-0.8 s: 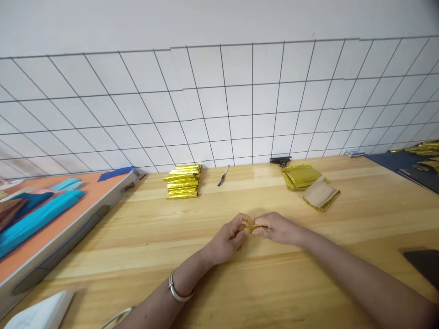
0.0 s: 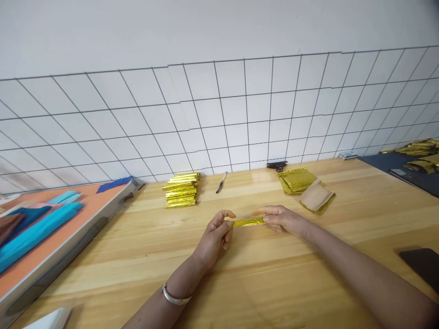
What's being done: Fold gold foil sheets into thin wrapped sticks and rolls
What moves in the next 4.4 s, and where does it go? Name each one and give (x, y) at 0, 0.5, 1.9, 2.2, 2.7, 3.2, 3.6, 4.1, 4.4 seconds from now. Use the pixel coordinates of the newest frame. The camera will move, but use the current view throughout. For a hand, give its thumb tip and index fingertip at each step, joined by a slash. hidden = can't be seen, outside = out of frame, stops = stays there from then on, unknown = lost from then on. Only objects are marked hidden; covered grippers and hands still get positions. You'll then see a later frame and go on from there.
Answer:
folded gold foil strip: (248, 222) (253, 235) (253, 231) (252, 224) (247, 228) (249, 235) (247, 223) (247, 216) (246, 219)
left hand: (232, 221)/(234, 218) (251, 237)/(249, 245) (248, 233)/(244, 244) (240, 228)/(239, 240) (239, 232)/(243, 234) (243, 237)/(249, 236) (233, 227)/(233, 232) (232, 221)/(232, 223) (234, 224)/(234, 226)
right hand: (266, 219)/(255, 214) (259, 233)/(247, 223) (261, 224)/(254, 221) (264, 216)/(259, 217) (256, 227)/(255, 228) (253, 237)/(257, 241) (261, 223)/(265, 228) (263, 212)/(268, 218) (262, 214)/(268, 219)

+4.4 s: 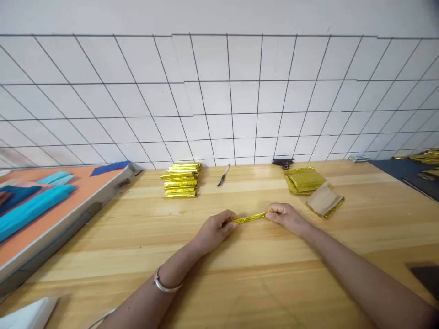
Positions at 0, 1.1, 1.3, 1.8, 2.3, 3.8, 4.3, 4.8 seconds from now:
left hand: (237, 223)/(236, 225) (241, 222)/(240, 231) (240, 220)/(240, 229) (240, 220)/(239, 230) (239, 218)/(238, 225) (242, 228)/(240, 223) (241, 230)/(243, 223) (242, 228)/(246, 225)
right hand: (268, 215)/(273, 220) (264, 217)/(267, 220) (265, 218)/(267, 219) (263, 220)/(259, 211) (262, 218)/(265, 209) (263, 219)/(265, 217) stops

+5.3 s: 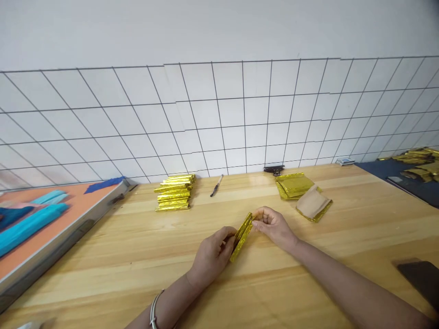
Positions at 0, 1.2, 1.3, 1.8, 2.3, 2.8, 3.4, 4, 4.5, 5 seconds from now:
left hand: (234, 238)/(238, 237) (237, 240)/(241, 239) (236, 240)/(241, 239) (236, 241)/(241, 238) (235, 239)/(242, 239) (235, 239)/(241, 240) (234, 240)/(241, 240) (243, 243)/(243, 243) stops
right hand: (254, 223)/(253, 217) (252, 222)/(253, 215) (252, 222)/(253, 215) (253, 222)/(253, 215) (253, 222)/(254, 214) (253, 222)/(254, 215) (253, 222)/(253, 214) (251, 226)/(250, 214) (250, 226)/(251, 215) (247, 230)/(247, 217)

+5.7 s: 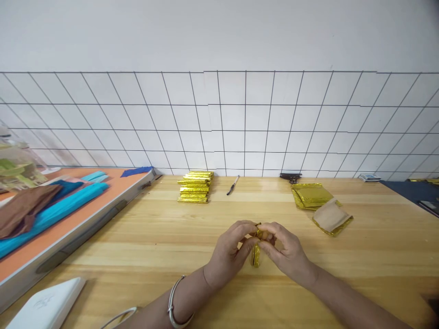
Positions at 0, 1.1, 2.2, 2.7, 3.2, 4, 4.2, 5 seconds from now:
folded gold foil strip: (257, 248) (257, 251) (250, 216) (244, 223) (254, 235) (259, 232) (259, 233) (259, 245)
left hand: (253, 240)/(259, 234) (258, 242)/(260, 237) (242, 220)/(232, 205) (243, 221)/(238, 209) (254, 243)/(256, 225) (251, 243)/(258, 238) (253, 242)/(260, 238) (253, 239)/(255, 242)
right hand: (262, 242)/(258, 230) (267, 241)/(265, 239) (270, 226)/(271, 227) (261, 245)/(264, 248) (267, 240)/(258, 231) (269, 235)/(260, 234) (268, 236)/(259, 235) (267, 241)/(258, 238)

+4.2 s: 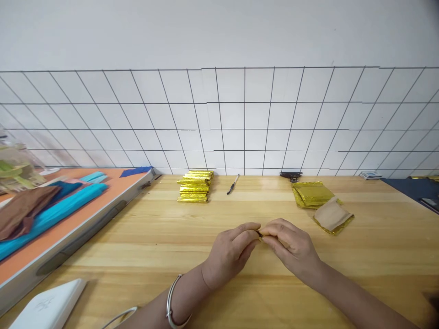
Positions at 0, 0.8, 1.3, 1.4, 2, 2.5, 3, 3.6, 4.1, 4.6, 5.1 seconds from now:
folded gold foil strip: (259, 234) (260, 246) (260, 245) (260, 246) (258, 264) (255, 260) (258, 265) (262, 265) (261, 264) (262, 265) (261, 257)
left hand: (253, 243)/(261, 239) (254, 240)/(256, 243) (257, 240)/(258, 248) (256, 240)/(258, 248) (256, 242)/(254, 243) (259, 241)/(255, 236) (257, 242)/(252, 234) (258, 240)/(252, 237) (256, 238)/(251, 237) (257, 239)/(253, 239) (254, 239)/(250, 236)
right hand: (268, 237)/(260, 236) (268, 242)/(259, 239) (267, 242)/(258, 239) (268, 243)/(259, 240) (265, 249)/(260, 250) (267, 248)/(261, 245) (265, 247)/(263, 243) (267, 246)/(261, 241) (267, 245)/(262, 242) (261, 245)/(259, 231) (260, 249)/(260, 243)

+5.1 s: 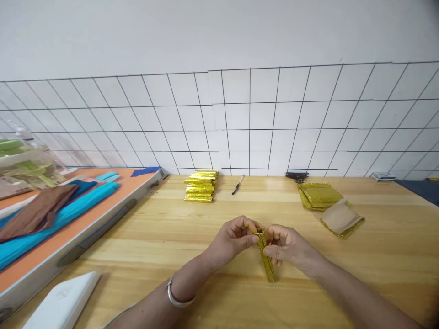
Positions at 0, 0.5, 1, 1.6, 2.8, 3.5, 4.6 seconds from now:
left hand: (259, 239)/(256, 236) (264, 240)/(256, 234) (259, 234)/(257, 233) (260, 236)/(257, 234) (264, 247)/(258, 227) (261, 249)/(260, 228) (260, 247)/(259, 223)
right hand: (265, 249)/(266, 243) (263, 252)/(267, 247) (267, 250)/(268, 250) (265, 253)/(269, 253) (264, 254)/(272, 255) (268, 254)/(268, 254) (266, 241)/(262, 239)

